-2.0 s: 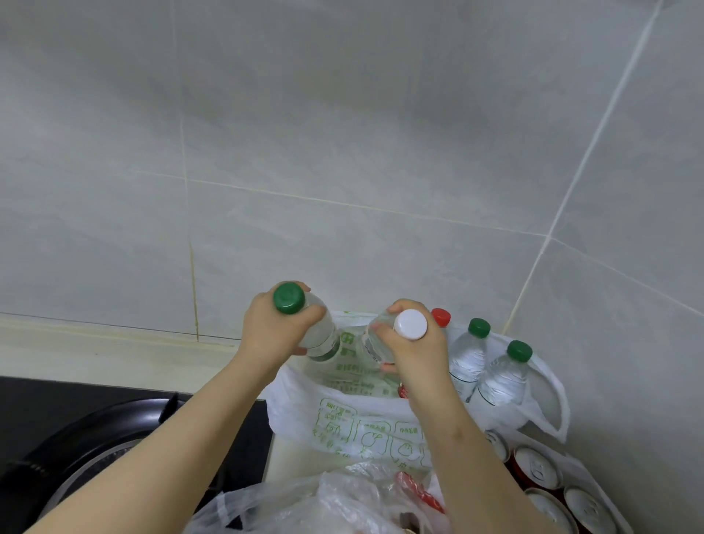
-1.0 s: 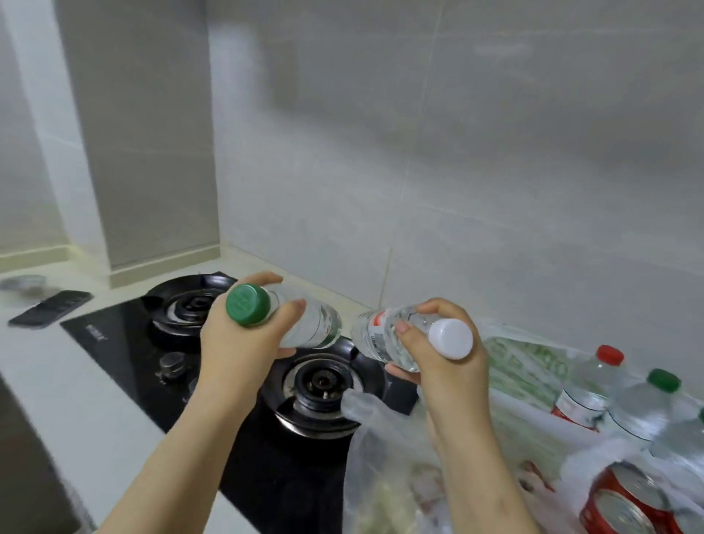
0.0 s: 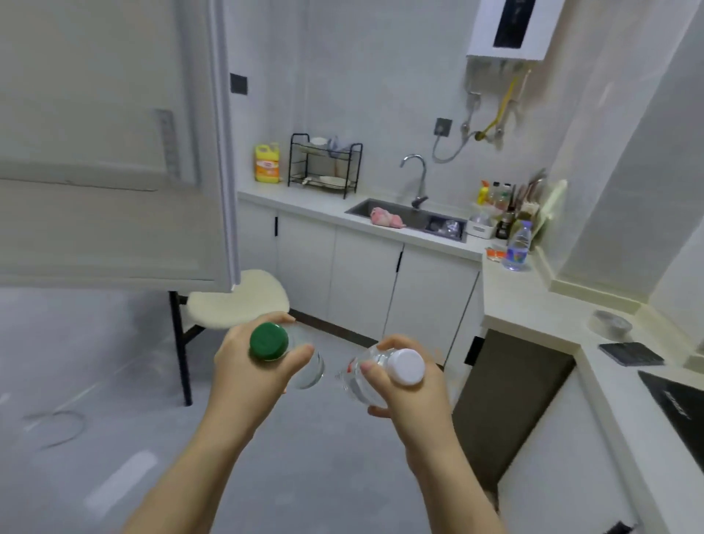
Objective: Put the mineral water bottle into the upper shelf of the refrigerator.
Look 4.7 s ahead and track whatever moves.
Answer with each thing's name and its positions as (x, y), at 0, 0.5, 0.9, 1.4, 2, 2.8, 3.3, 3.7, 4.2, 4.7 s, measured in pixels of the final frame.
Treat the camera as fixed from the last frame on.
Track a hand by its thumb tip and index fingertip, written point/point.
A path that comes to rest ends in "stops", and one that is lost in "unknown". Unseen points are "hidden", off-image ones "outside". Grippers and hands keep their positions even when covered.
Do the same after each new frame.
green-capped water bottle: (293, 357) (7, 364) outside outside hidden hidden hidden hidden hidden hidden
white-capped water bottle: (374, 374) (111, 354) outside outside hidden hidden hidden hidden hidden hidden
left hand: (314, 346)/(300, 318) (28, 343)/outside outside outside unknown
right hand: (361, 362)/(375, 347) (78, 349)/(86, 327) outside outside unknown

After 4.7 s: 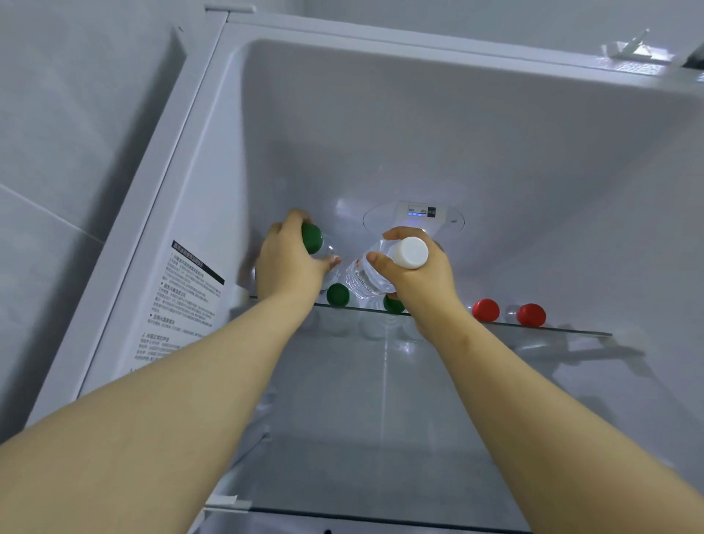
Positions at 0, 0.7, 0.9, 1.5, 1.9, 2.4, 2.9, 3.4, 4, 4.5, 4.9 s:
green-capped water bottle: (319, 251) (332, 261) (333, 263) (332, 262) (333, 265) (333, 267) (332, 274) (332, 274) (332, 274) hidden hidden
left hand: (336, 250)/(309, 221) (318, 264)/(316, 249) (319, 266)/(315, 251) (322, 256)/(316, 245) (319, 261)/(318, 251) (320, 256)/(317, 250) (318, 252)/(318, 244) (349, 264)/(346, 253) outside/(382, 523) outside unknown
right hand: (365, 251)/(382, 233) (365, 253)/(389, 228) (364, 253)/(388, 233) (367, 271)/(374, 261) (378, 263)/(372, 261) (388, 254)/(370, 240) (380, 259)/(379, 247) (402, 287)/(404, 255) outside/(460, 509) unknown

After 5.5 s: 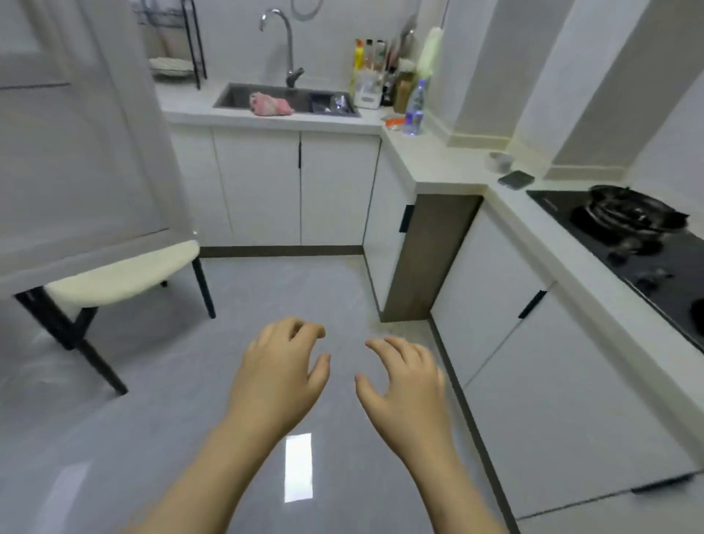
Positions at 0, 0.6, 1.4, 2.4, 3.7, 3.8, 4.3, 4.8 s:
left hand: (327, 352)/(322, 331) (591, 342)/(595, 324) outside outside outside outside outside outside
right hand: (357, 365)/(362, 331) (622, 345)/(638, 327) outside outside outside outside outside outside

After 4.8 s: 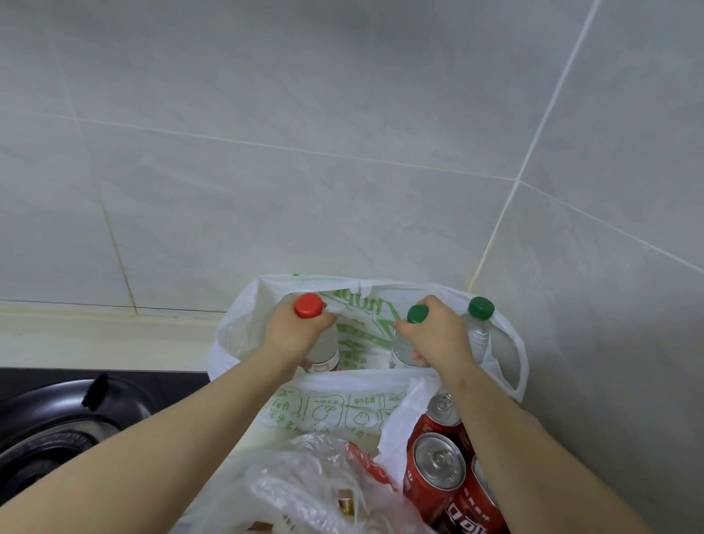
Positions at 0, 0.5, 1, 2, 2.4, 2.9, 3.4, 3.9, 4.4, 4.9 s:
red-capped water bottle: (318, 335) (293, 321) (62, 374) hidden hidden hidden hidden hidden hidden hidden
green-capped water bottle: (409, 340) (401, 319) (283, 364) hidden hidden hidden hidden hidden hidden hidden
left hand: (337, 309)/(325, 303) (299, 293)/(291, 277) (91, 333)/(49, 308) unknown
right hand: (396, 319)/(411, 315) (413, 283)/(423, 285) (335, 295)/(351, 284) unknown

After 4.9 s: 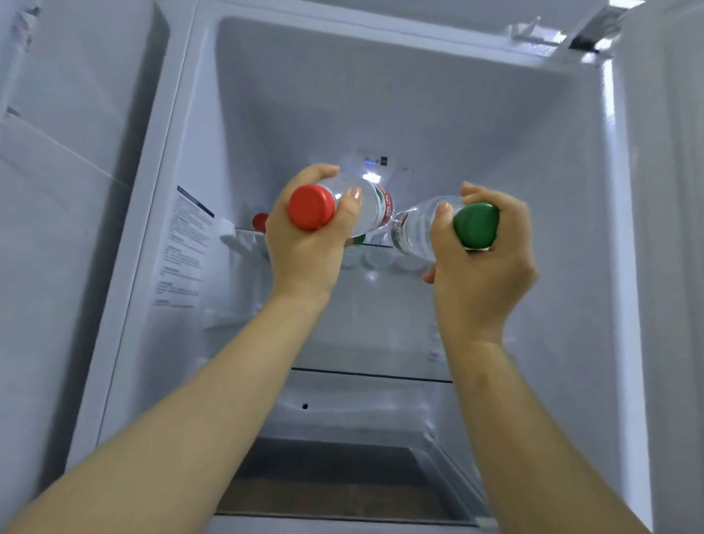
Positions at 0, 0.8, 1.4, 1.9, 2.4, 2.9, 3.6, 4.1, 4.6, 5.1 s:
red-capped water bottle: (350, 207) (365, 207) (379, 209) (377, 210) (377, 215) (374, 217) (374, 219) (375, 220) (370, 223) (370, 223)
green-capped water bottle: (433, 229) (417, 214) (417, 214) (407, 213) (401, 217) (398, 221) stops
left hand: (359, 186)/(343, 168) (377, 194)/(368, 180) (401, 212)/(383, 187) (387, 208)/(376, 185) (373, 210)/(369, 197) (374, 211)/(370, 198) (370, 202)/(378, 190) (359, 215)/(375, 209) (368, 227)/(365, 213) (358, 389)/(350, 372)
right hand: (449, 201)/(467, 189) (429, 190)/(442, 188) (430, 193)/(441, 194) (413, 196)/(421, 196) (402, 206)/(406, 202) (405, 222)/(406, 203) (420, 208)/(413, 206) (413, 221)/(408, 224) (400, 244)/(402, 225) (389, 399)/(390, 371)

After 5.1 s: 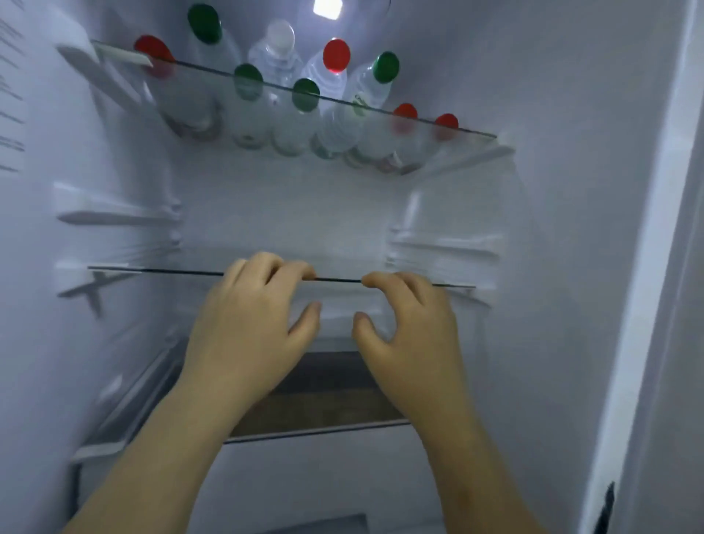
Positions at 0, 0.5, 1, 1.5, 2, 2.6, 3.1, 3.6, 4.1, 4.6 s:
left hand: (317, 299)/(304, 279) (360, 515)/(355, 483) outside unknown
right hand: (360, 310)/(358, 276) (418, 531)/(415, 480) outside unknown

